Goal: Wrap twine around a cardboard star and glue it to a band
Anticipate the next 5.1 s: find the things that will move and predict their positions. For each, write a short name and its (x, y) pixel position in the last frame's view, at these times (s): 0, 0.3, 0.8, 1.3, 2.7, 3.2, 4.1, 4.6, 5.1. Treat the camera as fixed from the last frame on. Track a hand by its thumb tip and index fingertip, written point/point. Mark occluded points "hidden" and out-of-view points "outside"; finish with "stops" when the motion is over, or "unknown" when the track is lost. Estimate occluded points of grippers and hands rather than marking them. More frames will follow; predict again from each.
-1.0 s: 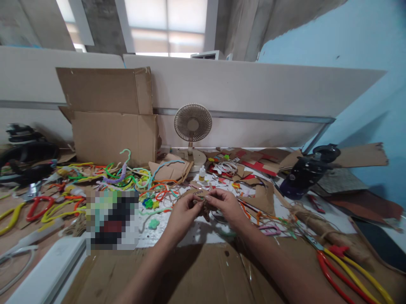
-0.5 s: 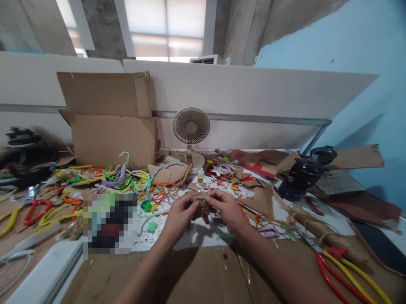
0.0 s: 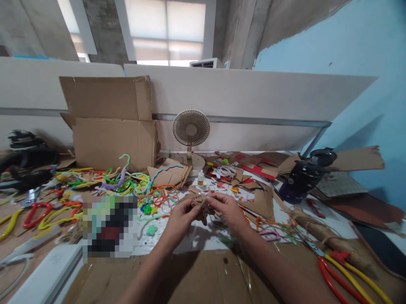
twine-wrapped cardboard star: (202, 210) (203, 211) (201, 210) (201, 209) (196, 200) stops
left hand: (205, 205)/(201, 212) (206, 206)/(203, 213) (205, 205)/(204, 210) (204, 204)/(205, 207) (202, 201)/(198, 202) (203, 201)/(199, 200) (201, 201)/(196, 203) (206, 207)/(202, 204) (205, 205)/(201, 203)
right hand: (205, 198)/(204, 204) (205, 200)/(207, 204) (202, 204)/(205, 206) (204, 202)/(207, 205) (199, 210)/(202, 210) (199, 209)/(198, 206) (198, 209)/(202, 214) (202, 203)/(206, 208) (205, 198)/(204, 205)

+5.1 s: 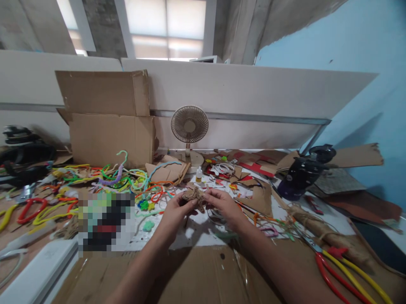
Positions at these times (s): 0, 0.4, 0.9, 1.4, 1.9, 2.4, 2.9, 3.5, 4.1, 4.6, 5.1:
left hand: (201, 201)/(198, 199) (204, 201)/(200, 199) (203, 198)/(198, 203) (200, 198)/(197, 201) (200, 198)/(197, 200) (201, 198)/(198, 200) (200, 198)/(195, 203) (201, 201)/(196, 209) (203, 204)/(200, 204) (202, 200)/(199, 199) (200, 200)/(195, 206)
right hand: (202, 193)/(201, 201) (201, 195)/(202, 203) (200, 201)/(204, 205) (199, 197)/(199, 202) (197, 198)/(196, 202) (196, 201)/(201, 201) (200, 195)/(202, 201) (200, 198)/(203, 202) (204, 191)/(201, 200) (201, 195)/(203, 202) (200, 195)/(202, 200)

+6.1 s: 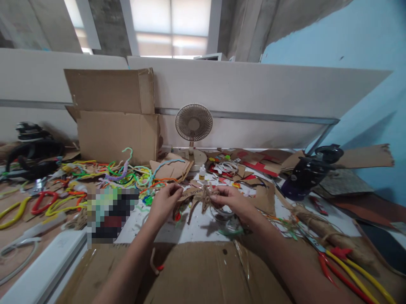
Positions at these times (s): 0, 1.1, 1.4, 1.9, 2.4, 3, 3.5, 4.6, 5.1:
twine-wrapped cardboard star: (206, 199) (205, 232) (205, 232) (205, 232) (203, 228) (209, 205) hidden (199, 200) (199, 200)
curved cardboard band: (189, 193) (194, 191) (197, 187) (177, 179) (183, 187) (185, 183) stops
cardboard twine spool: (324, 229) (324, 229) (324, 229) (324, 229) (324, 229) (324, 229) (324, 229) (327, 225) (328, 218)
left hand: (186, 189)/(185, 193) (178, 194)/(181, 194) (184, 195)/(184, 195) (175, 187)/(170, 180) (177, 195)/(177, 191) (211, 208)/(212, 207) unknown
right hand: (208, 200)/(211, 202) (217, 191)/(214, 190) (220, 184)/(219, 184) (213, 206)/(206, 200) (210, 227)/(202, 229) (214, 207)/(208, 203) (240, 183)/(238, 181) (278, 219)/(278, 222) (357, 221)/(343, 225)

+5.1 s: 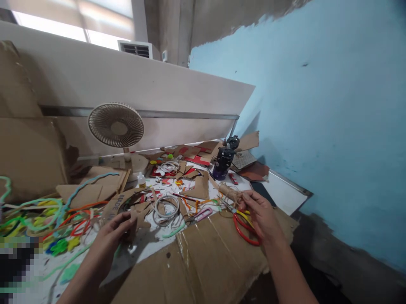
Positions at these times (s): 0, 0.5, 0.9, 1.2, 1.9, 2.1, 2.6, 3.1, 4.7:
twine-wrapped cardboard star: (135, 221) (132, 225) (129, 228) (131, 228) (135, 226) (141, 222) (140, 226) (142, 226) hidden
short piece of twine: hidden hidden hidden hidden (164, 219) (148, 219) (140, 216) (142, 219) (147, 221)
right hand: (242, 194)/(238, 197) (221, 206)/(216, 202) (188, 217)/(186, 219) (185, 223)/(181, 226) (171, 216)/(170, 216) (153, 218)/(153, 216) (148, 215)/(148, 219) (151, 217)/(148, 222) (154, 221)/(157, 215)

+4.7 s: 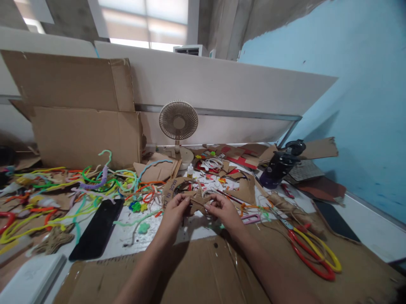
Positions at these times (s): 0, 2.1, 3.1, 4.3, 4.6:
twine-wrapped cardboard star: hidden (179, 199) (181, 201) (195, 204) (197, 203)
small glue bottle with yellow label: (190, 171) (190, 171) (189, 171) (215, 184) (206, 191)
short piece of twine: (200, 204) (198, 233) (202, 232) stops
right hand: (204, 206)/(205, 202) (194, 226)/(196, 225) (185, 171)/(187, 167) (217, 182)/(215, 179) (209, 191)/(204, 186)

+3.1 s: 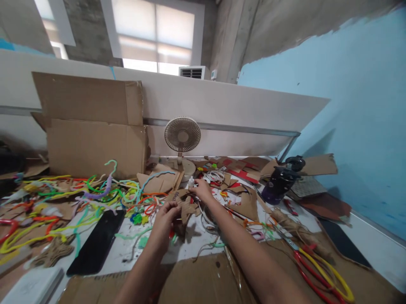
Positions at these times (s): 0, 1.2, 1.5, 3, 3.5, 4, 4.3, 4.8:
twine-wrapped cardboard star: (183, 215) (197, 217) stops
small glue bottle with yellow label: (192, 183) (218, 198) (210, 205) (216, 206) stops
left hand: (184, 208)/(177, 208) (198, 222)/(195, 211) (201, 222)/(196, 212) (199, 223)/(198, 213) (200, 224)/(202, 214) stops
right hand: (187, 183)/(190, 179) (220, 196)/(217, 193) (213, 205)/(207, 200) (211, 209)/(211, 201) (209, 209)/(211, 205) stops

